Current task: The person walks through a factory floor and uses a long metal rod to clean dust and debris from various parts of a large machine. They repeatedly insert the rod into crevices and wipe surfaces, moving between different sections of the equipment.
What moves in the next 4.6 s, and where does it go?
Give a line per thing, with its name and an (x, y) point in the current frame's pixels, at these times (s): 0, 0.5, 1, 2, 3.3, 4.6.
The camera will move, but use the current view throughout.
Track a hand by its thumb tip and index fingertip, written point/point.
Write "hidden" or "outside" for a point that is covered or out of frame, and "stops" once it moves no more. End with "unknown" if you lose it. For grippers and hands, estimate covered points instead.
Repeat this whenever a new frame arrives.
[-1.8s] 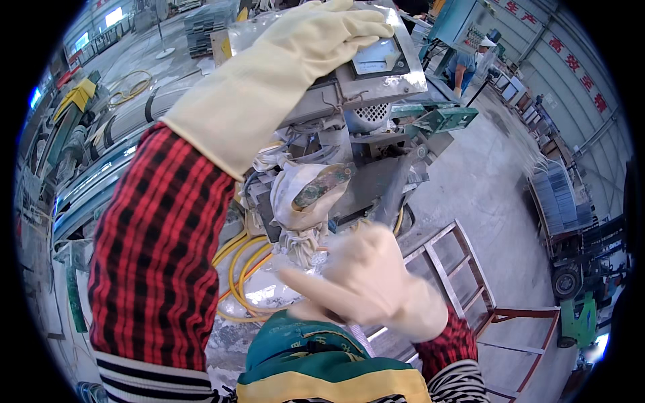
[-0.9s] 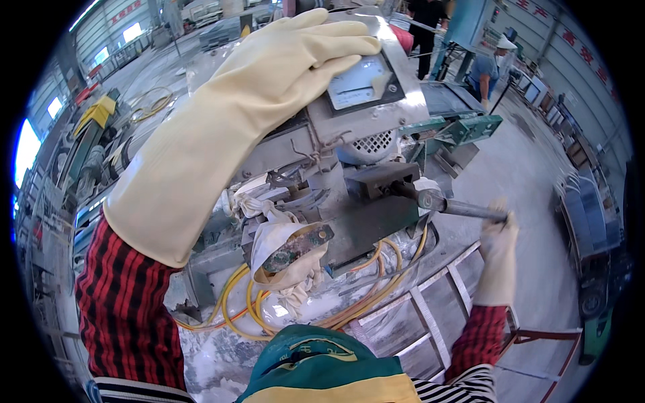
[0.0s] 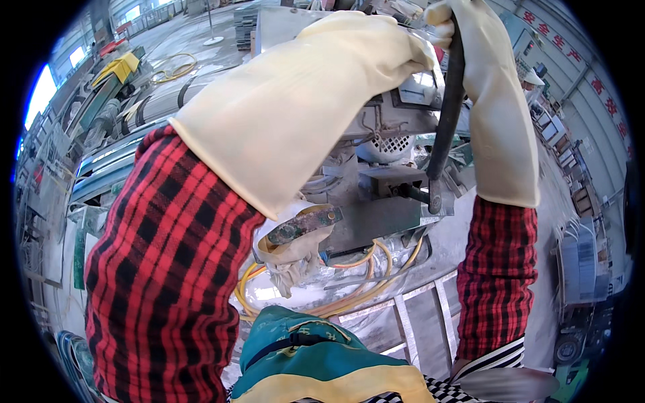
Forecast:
long gray metal pipe: (450, 101) (222, 188) (399, 289) (433, 255) (337, 319) (170, 350)
short gray metal crank handle: (434, 196) (428, 192) (420, 188) (404, 185) (384, 179) hidden
left hand: (409, 58)/(415, 60) (372, 54)/(396, 50) (363, 44)/(385, 40) (365, 45)/(387, 34) (217, 328)/(219, 325) (168, 345)/(171, 336)
right hand: outside/(423, 2) (214, 235)/(221, 164) (349, 363)/(363, 348) (457, 287)/(457, 275) (357, 307)/(357, 307) (199, 357)/(190, 344)

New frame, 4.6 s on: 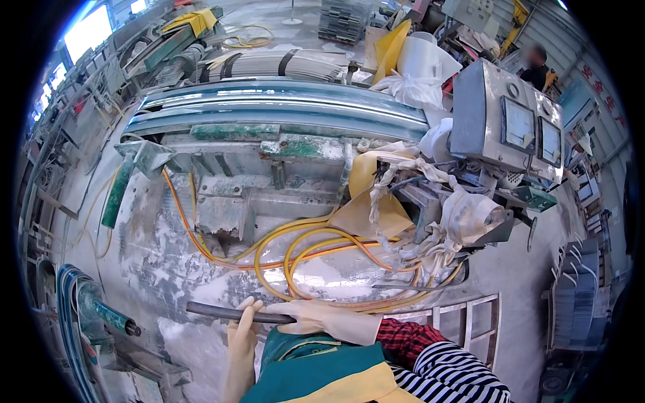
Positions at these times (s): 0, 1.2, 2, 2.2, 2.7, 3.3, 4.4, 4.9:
long gray metal pipe: (247, 314) (213, 145) (238, 115) (238, 116) (241, 113) (228, 122) (109, 332) (70, 293)
left hand: (249, 309)/(252, 299) (219, 150)/(216, 148) (238, 116)/(237, 109) (238, 118)/(236, 110) (239, 115)/(240, 107) (229, 119)/(229, 113) (111, 328)/(112, 331) (70, 286)/(72, 290)
right hand: (284, 328)/(271, 312) (344, 138)/(347, 137) (447, 148)/(455, 148) (450, 143)/(459, 145) (445, 143)/(455, 145) (359, 111)/(353, 106) (109, 176)/(112, 180) (100, 185)/(104, 186)

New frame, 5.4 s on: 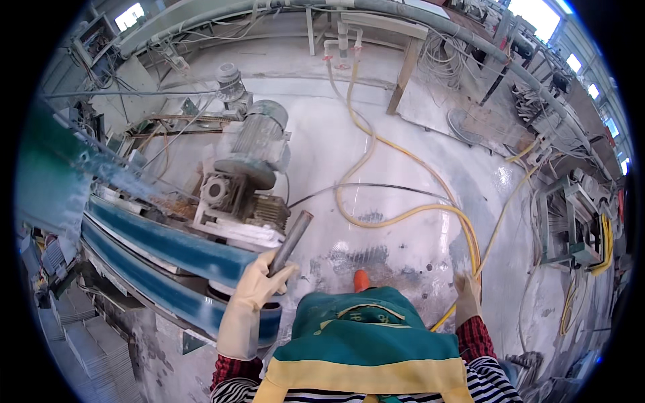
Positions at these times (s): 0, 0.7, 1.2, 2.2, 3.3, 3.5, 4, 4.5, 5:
long gray metal pipe: (282, 257) (232, 132) (226, 110) (268, 72) (268, 109) (261, 104) (304, 74) (389, 76) (475, 107)
left hand: (295, 269)/(290, 257) (244, 135)/(237, 131) (235, 111)/(226, 109) (275, 71)/(270, 75) (273, 106)/(264, 112) (267, 102)/(258, 106) (303, 77)/(306, 74) (391, 81)/(394, 82) (474, 108)/(476, 112)
right hand: (464, 274)/(461, 275) (417, 127)/(410, 135) (374, 67)/(368, 72) (350, 75)/(348, 80) (339, 78)/(334, 79) (342, 104)/(340, 109) (447, 170)/(445, 171) (439, 222)/(437, 225) (477, 208)/(474, 212)

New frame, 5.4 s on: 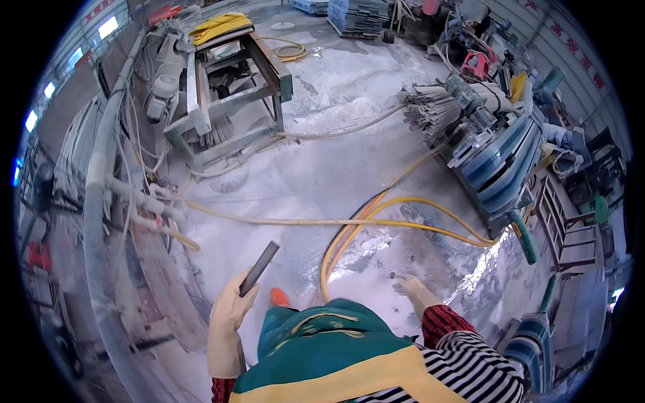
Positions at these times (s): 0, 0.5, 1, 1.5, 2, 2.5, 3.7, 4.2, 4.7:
long gray metal pipe: (250, 281) (281, 192) (299, 116) (339, 86) (347, 66) (346, 47) (371, 20) (383, 19) (417, 30)
left hand: (259, 289)/(256, 276) (284, 199)/(289, 189) (303, 121)/(301, 118) (338, 88)/(342, 89) (347, 66)/(351, 68) (347, 48)/(347, 49) (371, 20)/(372, 22) (382, 20)/(382, 21) (417, 29)/(418, 32)
right hand: (395, 278)/(391, 276) (384, 299)/(382, 301) (380, 177)/(376, 178) (398, 217)/(395, 222) (391, 173)/(388, 180) (395, 113)/(393, 118) (386, 54)/(386, 58) (393, 40)/(393, 42) (423, 58)/(424, 62)

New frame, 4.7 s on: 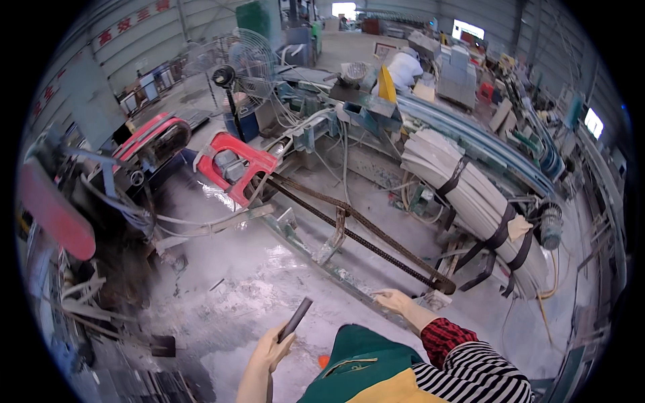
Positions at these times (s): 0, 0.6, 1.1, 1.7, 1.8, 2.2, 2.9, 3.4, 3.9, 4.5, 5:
long gray metal pipe: (287, 330) (252, 213) (253, 186) (298, 147) (299, 145) (306, 126) (317, 102) (317, 96) (322, 99) (341, 59) (366, 101)
short green metal crank handle: hidden hidden hidden hidden hidden hidden (337, 74) (343, 76) (347, 79) (353, 98) (345, 83)
left hand: (298, 336)/(296, 325) (257, 209)/(258, 210) (253, 173)/(255, 178) (301, 138)/(306, 141) (303, 137)/(310, 139) (292, 136)/(301, 136) (291, 120)/(300, 121) (287, 102)/(299, 103) (290, 96)/(297, 96) (337, 23)/(342, 27) (384, 122)/(384, 126)
right hand: (379, 301)/(375, 297) (349, 233)/(349, 232) (331, 213)/(328, 215) (319, 176)/(319, 183) (302, 154)/(303, 162) (296, 136)/(292, 145) (308, 107)/(304, 111) (307, 99)/(305, 104) (357, 98)/(363, 97) (388, 108)/(396, 104) (381, 113)/(391, 110)

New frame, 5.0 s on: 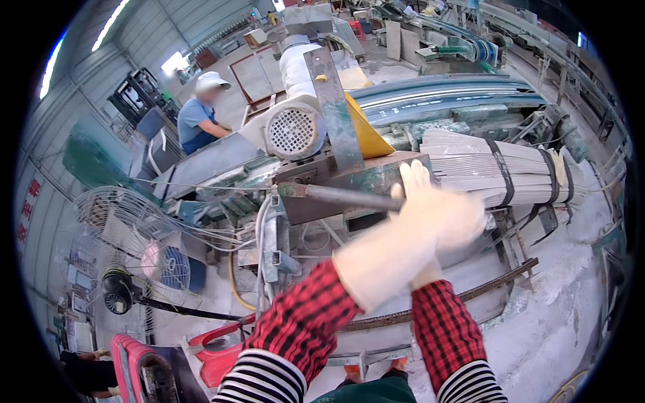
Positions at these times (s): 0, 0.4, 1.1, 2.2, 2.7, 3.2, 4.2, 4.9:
long gray metal pipe: (368, 200) (366, 238) (285, 256) (212, 196) (306, 119) (231, 161) (380, 224) (403, 206)
short green metal crank handle: (292, 189) (302, 188) (298, 192) (281, 219) (279, 215) (290, 205) (310, 185) (339, 190)
left hand: (452, 233)/(443, 228) (421, 297)/(418, 297) (262, 334)/(265, 328) (161, 142)/(169, 137) (349, 16)/(355, 32) (196, 100)/(202, 101) (430, 258)/(428, 256) (283, 181)/(271, 175)
right hand: (402, 198)/(410, 179) (415, 254)/(400, 256) (263, 275)/(266, 265) (422, 152)/(420, 146) (421, 151)/(419, 144) (423, 152)/(422, 150) (452, 238)/(443, 220) (474, 182)/(466, 174)

